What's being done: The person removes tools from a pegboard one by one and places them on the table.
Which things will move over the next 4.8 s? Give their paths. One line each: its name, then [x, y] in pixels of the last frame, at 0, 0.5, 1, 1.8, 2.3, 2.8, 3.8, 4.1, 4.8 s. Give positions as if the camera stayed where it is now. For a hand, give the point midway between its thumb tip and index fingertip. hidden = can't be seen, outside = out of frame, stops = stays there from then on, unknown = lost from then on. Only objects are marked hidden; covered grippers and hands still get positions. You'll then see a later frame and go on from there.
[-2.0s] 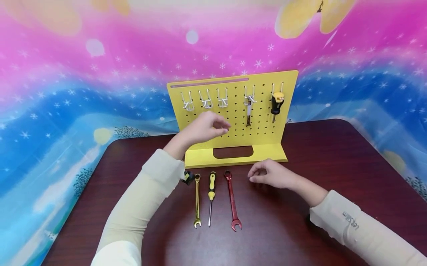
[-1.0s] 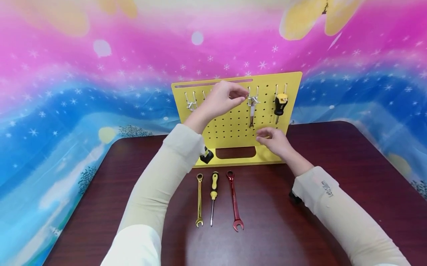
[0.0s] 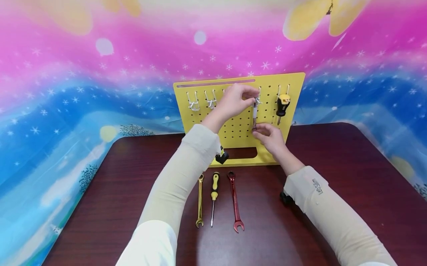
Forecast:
small silver wrench: [255, 115] [255, 116] [255, 121] [258, 125] [257, 129] [256, 139] [252, 161] [250, 166] [248, 182]
left hand: [260, 96] [260, 97] [262, 101] [266, 104] [263, 108] [262, 119] [255, 141] [252, 148] [249, 163]
right hand: [256, 129] [256, 133] [253, 140] [255, 144] [255, 151] [256, 162] [255, 185] [254, 191] [254, 206]

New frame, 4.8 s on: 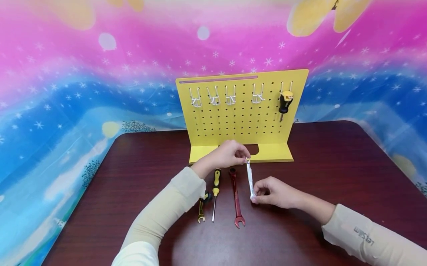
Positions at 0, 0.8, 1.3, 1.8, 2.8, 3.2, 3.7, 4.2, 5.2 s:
left hand: [251, 160] [248, 166] [248, 167] [248, 170] [249, 151] [253, 118] [267, 98] [280, 86] [289, 93]
right hand: [256, 203] [257, 207] [257, 206] [257, 208] [268, 193] [281, 171] [287, 144] [286, 127] [280, 124]

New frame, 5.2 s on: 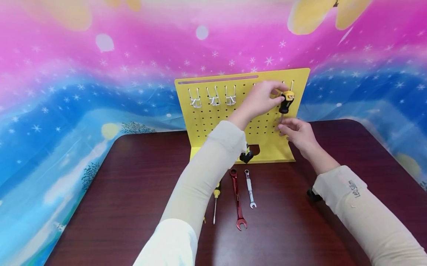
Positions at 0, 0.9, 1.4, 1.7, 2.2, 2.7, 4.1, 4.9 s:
stubby black and yellow screwdriver: [286, 105] [288, 107] [289, 109] [290, 109] [294, 111] [298, 112] [282, 141] [271, 158]
left hand: [290, 93] [294, 94] [296, 96] [296, 96] [302, 97] [305, 100] [287, 128] [274, 148]
right hand: [281, 124] [286, 125] [286, 128] [287, 130] [290, 131] [292, 134] [281, 166] [272, 184]

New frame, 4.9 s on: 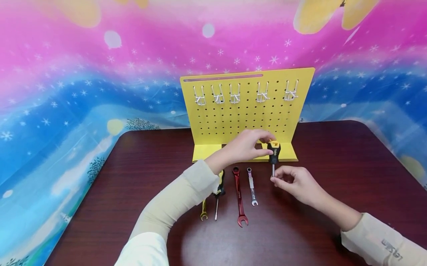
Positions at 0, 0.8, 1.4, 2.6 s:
stubby black and yellow screwdriver: [274, 157] [268, 171] [265, 176] [263, 179]
left hand: [277, 147] [270, 162] [266, 168] [264, 171]
right hand: [275, 182] [273, 195] [272, 199] [271, 201]

